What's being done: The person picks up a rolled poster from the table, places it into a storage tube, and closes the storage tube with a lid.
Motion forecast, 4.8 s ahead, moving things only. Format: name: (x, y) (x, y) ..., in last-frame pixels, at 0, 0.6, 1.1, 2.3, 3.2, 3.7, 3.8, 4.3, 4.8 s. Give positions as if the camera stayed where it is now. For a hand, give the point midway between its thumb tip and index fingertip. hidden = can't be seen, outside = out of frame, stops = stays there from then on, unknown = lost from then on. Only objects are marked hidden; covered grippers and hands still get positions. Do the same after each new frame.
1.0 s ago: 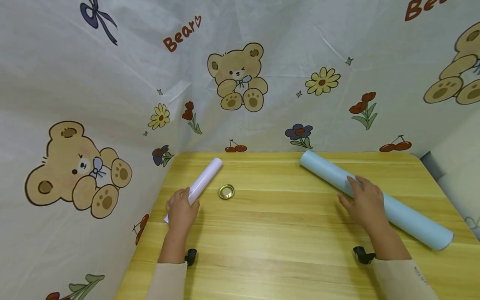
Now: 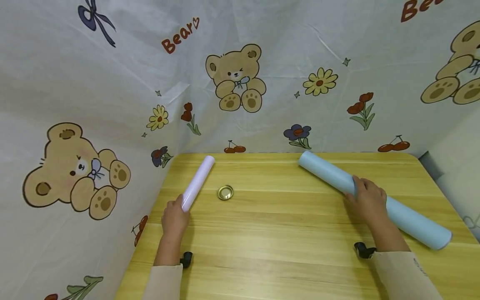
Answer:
rolled lavender poster: (192, 191) (193, 191) (194, 183) (197, 184) (210, 183) (217, 183) (218, 184) (226, 188) (233, 191)
light blue storage tube: (374, 200) (374, 202) (372, 206) (370, 209) (365, 201) (363, 197) (362, 197) (357, 195) (354, 195)
left hand: (186, 204) (186, 204) (185, 201) (172, 195) (178, 193) (180, 191) (181, 191) (188, 191) (193, 191)
right hand: (354, 184) (354, 188) (351, 193) (341, 195) (341, 193) (341, 191) (341, 191) (338, 192) (335, 194)

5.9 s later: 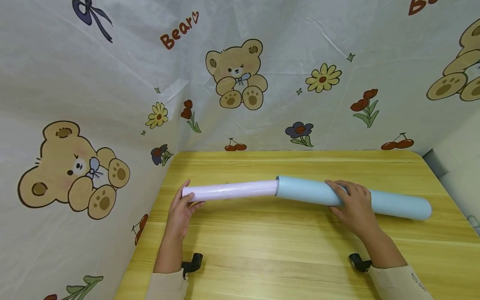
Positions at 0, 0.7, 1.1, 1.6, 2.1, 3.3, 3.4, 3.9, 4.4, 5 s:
rolled lavender poster: (233, 191) (232, 191) (235, 191) (238, 191) (239, 191) (242, 191) (243, 191) (244, 192) stops
left hand: (193, 187) (193, 187) (194, 186) (195, 186) (196, 186) (198, 187) (199, 187) (200, 188) (200, 188) (203, 187)

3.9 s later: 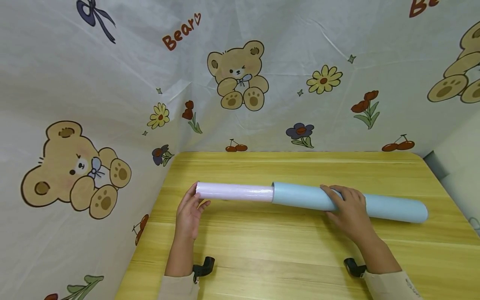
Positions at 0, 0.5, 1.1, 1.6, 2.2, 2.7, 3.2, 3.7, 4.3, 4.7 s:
rolled lavender poster: (245, 193) (247, 193) (249, 193) (250, 193) (252, 194) (253, 194) (254, 194) stops
left hand: (200, 188) (201, 188) (204, 187) (206, 187) (207, 187) stops

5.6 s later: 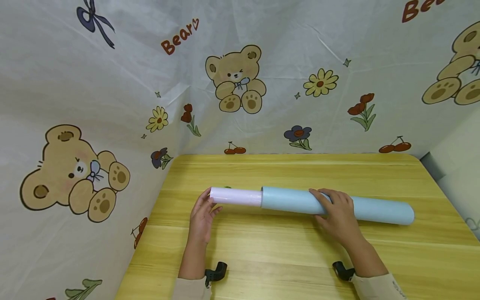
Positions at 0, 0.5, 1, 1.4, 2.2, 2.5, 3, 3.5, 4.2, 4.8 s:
left hand: (215, 193) (218, 194) (221, 195) (223, 196) (228, 197) (229, 197) (231, 198) (233, 199) (237, 200) (241, 201)

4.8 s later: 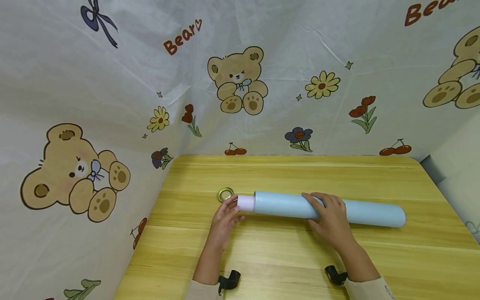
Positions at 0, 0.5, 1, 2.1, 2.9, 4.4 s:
left hand: (242, 202) (243, 204) (246, 204) (252, 206) (251, 204) (233, 191)

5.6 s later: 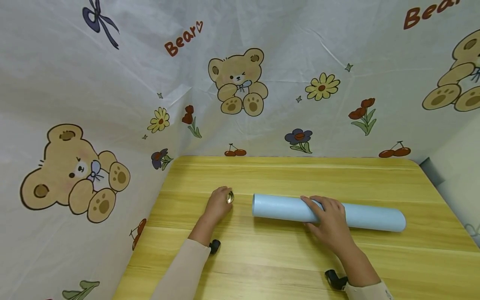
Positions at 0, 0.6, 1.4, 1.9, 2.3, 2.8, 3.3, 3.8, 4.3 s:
light blue storage tube: hidden (329, 212) (329, 211) (327, 212) (326, 212) (324, 214) (319, 216) (316, 217) (315, 218)
round gold lid: (229, 197) (232, 199) (239, 199) (246, 203) (248, 205) (246, 208) hidden hidden hidden
left hand: (235, 198) (239, 197) (244, 193) (249, 197) (251, 199) (251, 199) (251, 198) (256, 203) (253, 204)

